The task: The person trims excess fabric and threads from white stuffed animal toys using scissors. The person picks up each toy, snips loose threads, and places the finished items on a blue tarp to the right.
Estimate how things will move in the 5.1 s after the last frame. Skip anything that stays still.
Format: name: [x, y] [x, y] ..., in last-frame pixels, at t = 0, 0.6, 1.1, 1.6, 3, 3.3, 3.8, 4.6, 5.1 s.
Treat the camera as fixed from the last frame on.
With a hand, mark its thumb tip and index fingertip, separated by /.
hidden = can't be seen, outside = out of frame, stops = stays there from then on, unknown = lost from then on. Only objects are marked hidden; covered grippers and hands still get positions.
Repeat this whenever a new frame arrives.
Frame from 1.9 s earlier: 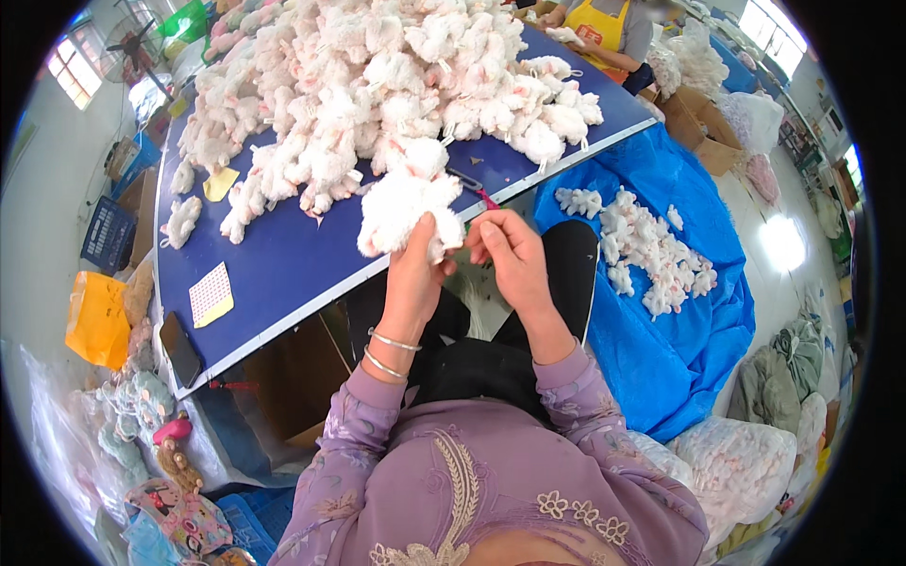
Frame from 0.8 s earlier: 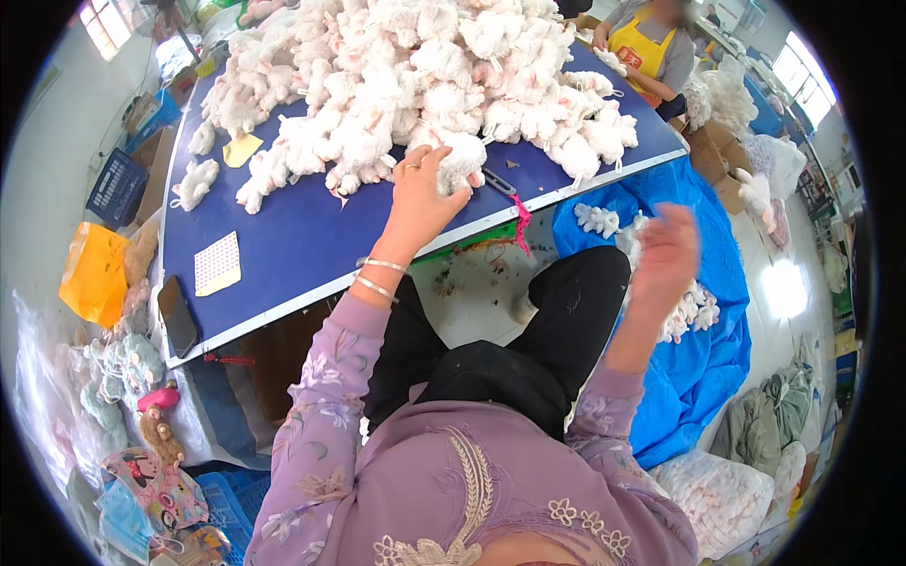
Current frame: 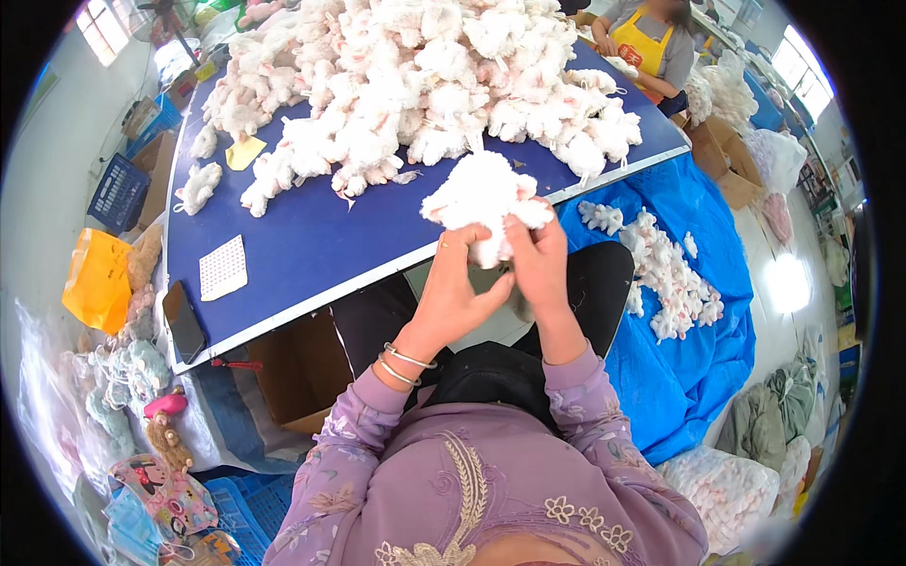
white plush bunny: [484, 201] [438, 213] [442, 217] [426, 215] hidden hidden hidden hidden hidden
white plush bunny: [198, 187] [198, 187] [198, 187] [198, 187] [198, 187] [198, 187] [202, 183] [265, 175] [487, 222]
left hand: [504, 278]/[484, 239] [451, 212]/[467, 217] [465, 229]/[457, 208] [455, 221]/[443, 205] outside outside [210, 176]/[191, 165] [278, 184]/[270, 167] [458, 243]/[443, 194]
right hand: [509, 218]/[512, 197] [498, 243]/[502, 230] [500, 253]/[512, 253] [478, 266]/[484, 244] [492, 265]/[488, 261] [468, 236]/[465, 238] [470, 201]/[467, 205] [463, 210]/[461, 213] [503, 227]/[499, 215]

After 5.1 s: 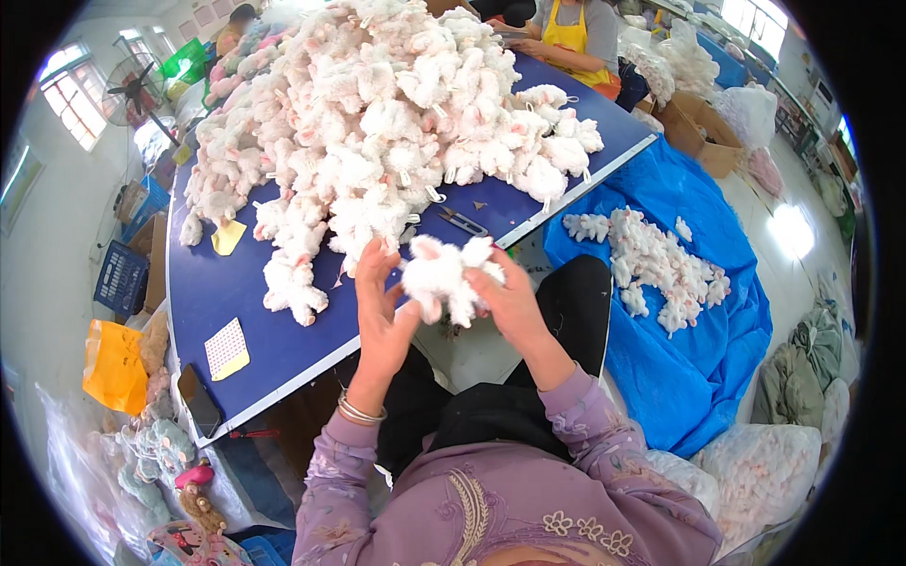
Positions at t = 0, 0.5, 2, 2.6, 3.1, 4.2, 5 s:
white plush bunny: [447, 277] [415, 286] [411, 269] [438, 280] [596, 221] hidden hidden
white plush bunny: hidden hidden hidden hidden hidden [330, 270] [410, 267]
white plush bunny: hidden hidden hidden hidden hidden [313, 230] [467, 225]
left hand: [423, 303]/[402, 259] [432, 283]/[428, 266] [422, 256]/[441, 255] [458, 275]/[456, 256] [416, 273]/[403, 255] [332, 276]/[320, 266] [401, 274]/[382, 266]
right hand: [467, 277]/[463, 264] [466, 308]/[469, 286] [462, 308]/[468, 292] [491, 287]/[497, 277] [581, 244]/[562, 224] [417, 264]/[416, 266] [483, 237]/[472, 231]

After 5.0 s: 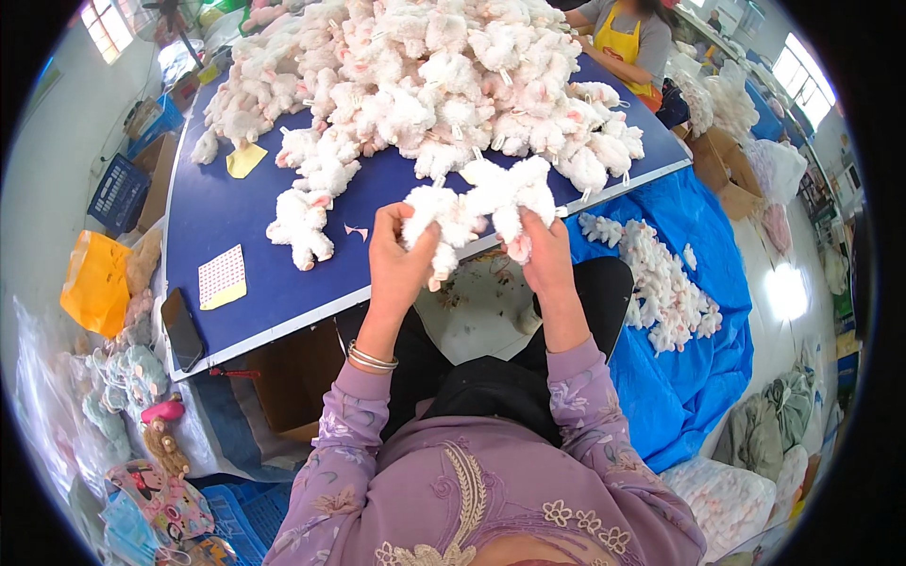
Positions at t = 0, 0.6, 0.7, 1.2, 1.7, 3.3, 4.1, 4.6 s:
white plush bunny: [300, 226] [300, 226] [300, 226] [300, 226] [300, 226] [300, 226] [322, 221] [441, 235]
white plush bunny: [442, 224] [469, 240] [455, 227] [379, 190] stops
white plush bunny: [510, 195] [512, 237] [520, 245] [524, 244] [516, 246] [178, 250] [185, 271] [185, 271]
left hand: [437, 228]/[417, 216] [471, 253]/[453, 222] [446, 241]/[427, 214] [503, 255]/[499, 253] [465, 247]/[479, 243] [161, 242]/[169, 245] [315, 236]/[303, 230] [441, 261]/[444, 243]
right hand: [524, 210]/[513, 203] [521, 251]/[514, 238] [535, 252]/[527, 240] [551, 243]/[538, 228] [538, 230]/[524, 216] [510, 262]/[505, 267] [479, 288]/[476, 291] [446, 264]/[441, 243]

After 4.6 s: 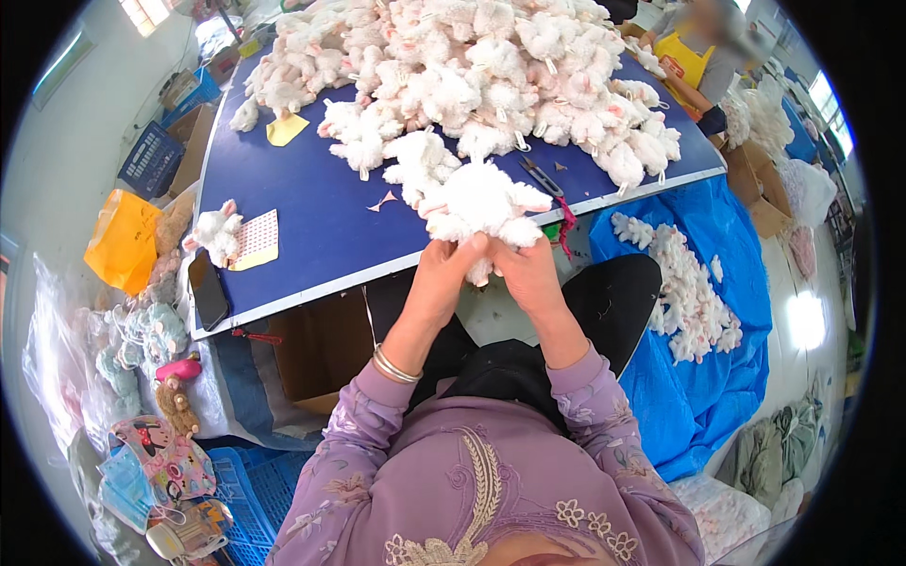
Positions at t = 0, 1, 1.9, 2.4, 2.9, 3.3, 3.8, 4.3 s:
white plush bunny: [481, 209] [487, 209] [757, 280] hidden hidden hidden hidden hidden
white plush bunny: [420, 163] [420, 163] [411, 161] [469, 237] [486, 242] [486, 211] [490, 219] [502, 207]
left hand: [479, 236]/[482, 220] [471, 204]/[475, 190] [415, 182]/[399, 151] [450, 230]/[455, 214] [466, 224]/[475, 222] [479, 227]/[481, 216] [470, 220]/[479, 212] [488, 209]/[504, 221]
right hand: [483, 240]/[480, 220] [532, 259]/[534, 235] [565, 243]/[552, 234] [502, 256]/[502, 235] [538, 243]/[530, 255] [514, 255]/[504, 247] [522, 258]/[515, 262] [576, 242]/[556, 236]

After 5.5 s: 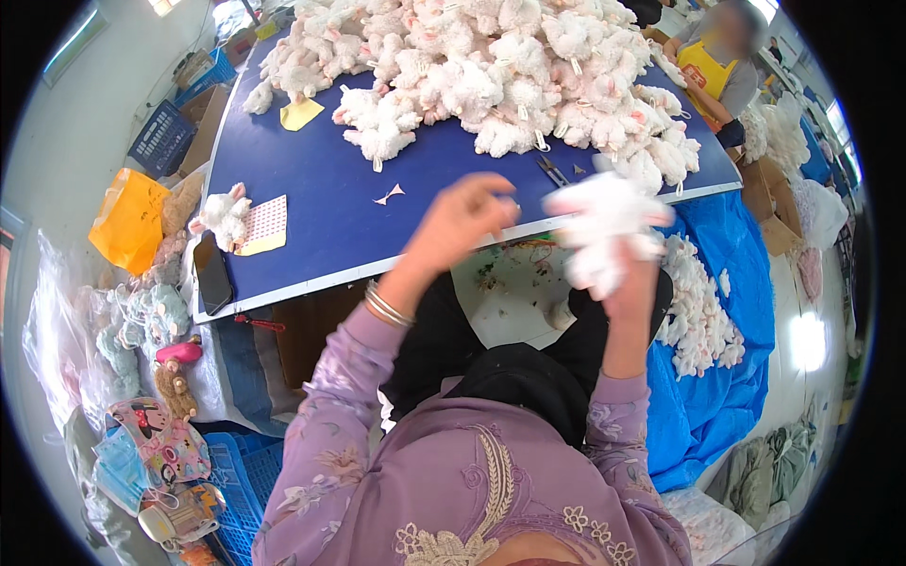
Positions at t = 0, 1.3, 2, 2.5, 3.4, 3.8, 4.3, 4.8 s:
white plush bunny: [382, 125] [535, 214] [562, 230] [564, 260] [547, 227] [615, 230] [746, 306] hidden
white plush bunny: [640, 170] [640, 170] [640, 170] [640, 170] [640, 170] [640, 170] [629, 165] [561, 288]
left hand: [507, 209]/[502, 191] [496, 195]/[501, 182] [545, 256]/[554, 243] [564, 315]/[561, 322] [521, 225]/[537, 225] [487, 211]/[513, 230] [518, 232]/[532, 250] [555, 281]/[555, 257]
right hand: [620, 243]/[607, 220] [559, 242]/[566, 232] [600, 209]/[594, 190] [560, 203]/[561, 209] [557, 227]/[553, 212] [636, 235]/[626, 216] [625, 182]/[639, 163] [572, 261]/[575, 234]

